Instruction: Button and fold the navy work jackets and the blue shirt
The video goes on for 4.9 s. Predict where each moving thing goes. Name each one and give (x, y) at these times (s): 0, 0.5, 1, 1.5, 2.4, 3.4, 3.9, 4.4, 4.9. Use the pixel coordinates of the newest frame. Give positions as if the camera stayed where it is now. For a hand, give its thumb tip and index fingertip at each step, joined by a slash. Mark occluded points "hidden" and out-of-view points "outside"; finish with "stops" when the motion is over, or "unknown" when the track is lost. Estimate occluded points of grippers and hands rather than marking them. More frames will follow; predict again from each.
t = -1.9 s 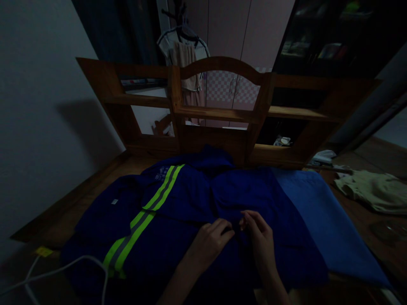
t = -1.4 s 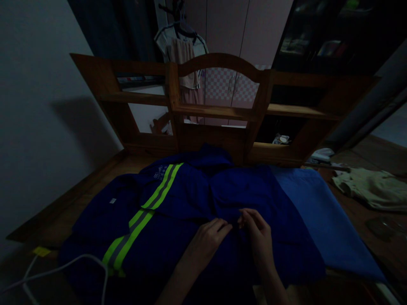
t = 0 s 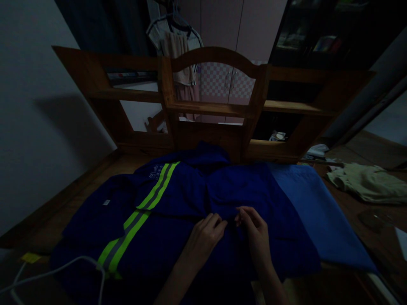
left hand: (221, 229)/(229, 224) (223, 229)/(228, 229) (223, 232)/(227, 232) (222, 232)/(227, 230) (222, 235)/(233, 231) (221, 233)/(230, 230) (221, 234)/(227, 230) (214, 230)/(226, 226) (224, 231)/(225, 230)

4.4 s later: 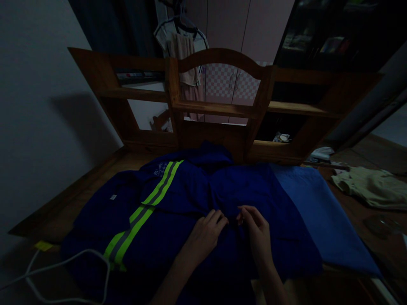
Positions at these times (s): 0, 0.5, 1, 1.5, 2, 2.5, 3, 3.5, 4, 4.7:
left hand: (217, 227)/(228, 224) (226, 228)/(227, 227) (224, 227)/(226, 228) (222, 229)/(225, 231) (226, 227)/(230, 227) (226, 233)/(230, 232) (228, 233)/(235, 230) (224, 231)/(233, 227) (227, 231)/(234, 226) (226, 223)/(230, 227)

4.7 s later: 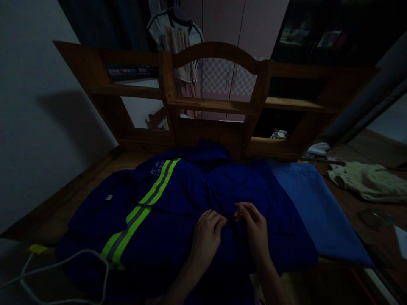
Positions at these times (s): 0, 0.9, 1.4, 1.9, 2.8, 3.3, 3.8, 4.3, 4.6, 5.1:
left hand: (224, 220)/(228, 224) (228, 225)/(231, 225) (226, 225)/(232, 225) (230, 225)/(233, 224) (264, 225)/(266, 224) (263, 227)/(265, 228) (264, 228)/(265, 230) stops
right hand: (242, 207)/(238, 206) (254, 210)/(248, 206) unknown

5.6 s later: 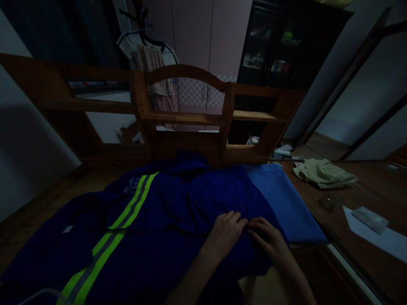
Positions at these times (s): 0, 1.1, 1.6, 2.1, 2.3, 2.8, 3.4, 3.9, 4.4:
left hand: (242, 227)/(246, 226) (240, 220)/(242, 222) (235, 216)/(238, 218) (270, 228)/(267, 212) (264, 216)/(271, 217) (254, 202)/(261, 197) (255, 205)/(263, 198) (253, 203)/(257, 199) (253, 203)/(257, 200)
right hand: (252, 232)/(247, 227) (249, 219)/(250, 220) (270, 222)/(274, 214) (270, 222)/(270, 218) (274, 226)/(270, 220) (261, 206)/(259, 204) (260, 205)/(258, 207) stops

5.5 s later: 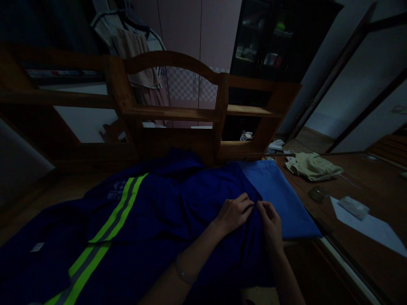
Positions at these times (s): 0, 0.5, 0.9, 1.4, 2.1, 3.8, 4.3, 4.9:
navy work jacket with reflective stripes: (157, 231) (157, 230) (157, 231) (157, 231) (158, 230) (165, 248) (165, 252) (154, 275)
left hand: (253, 208)/(257, 205) (248, 199)/(251, 202) (245, 196)/(246, 198) (250, 198)/(249, 197) (243, 193)/(242, 192) (195, 226)/(195, 192) (178, 239)/(183, 239) (168, 292)/(184, 268)
right hand: (259, 205)/(257, 206) (254, 206)/(254, 202) (253, 206)/(253, 202) (253, 206)/(253, 202) (258, 206)/(259, 205) (299, 196)/(297, 193) (260, 225)/(267, 198) (202, 259)/(183, 222)

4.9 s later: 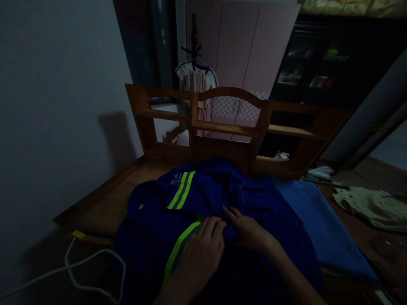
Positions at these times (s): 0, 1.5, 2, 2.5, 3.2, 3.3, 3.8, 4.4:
navy work jacket with reflective stripes: (209, 229) (171, 158) (131, 175) (134, 192) (137, 183) stops
right hand: (236, 241)/(225, 207) (215, 159)/(213, 134) (239, 200)/(237, 202) (243, 211)/(240, 214) (272, 212)/(268, 213) stops

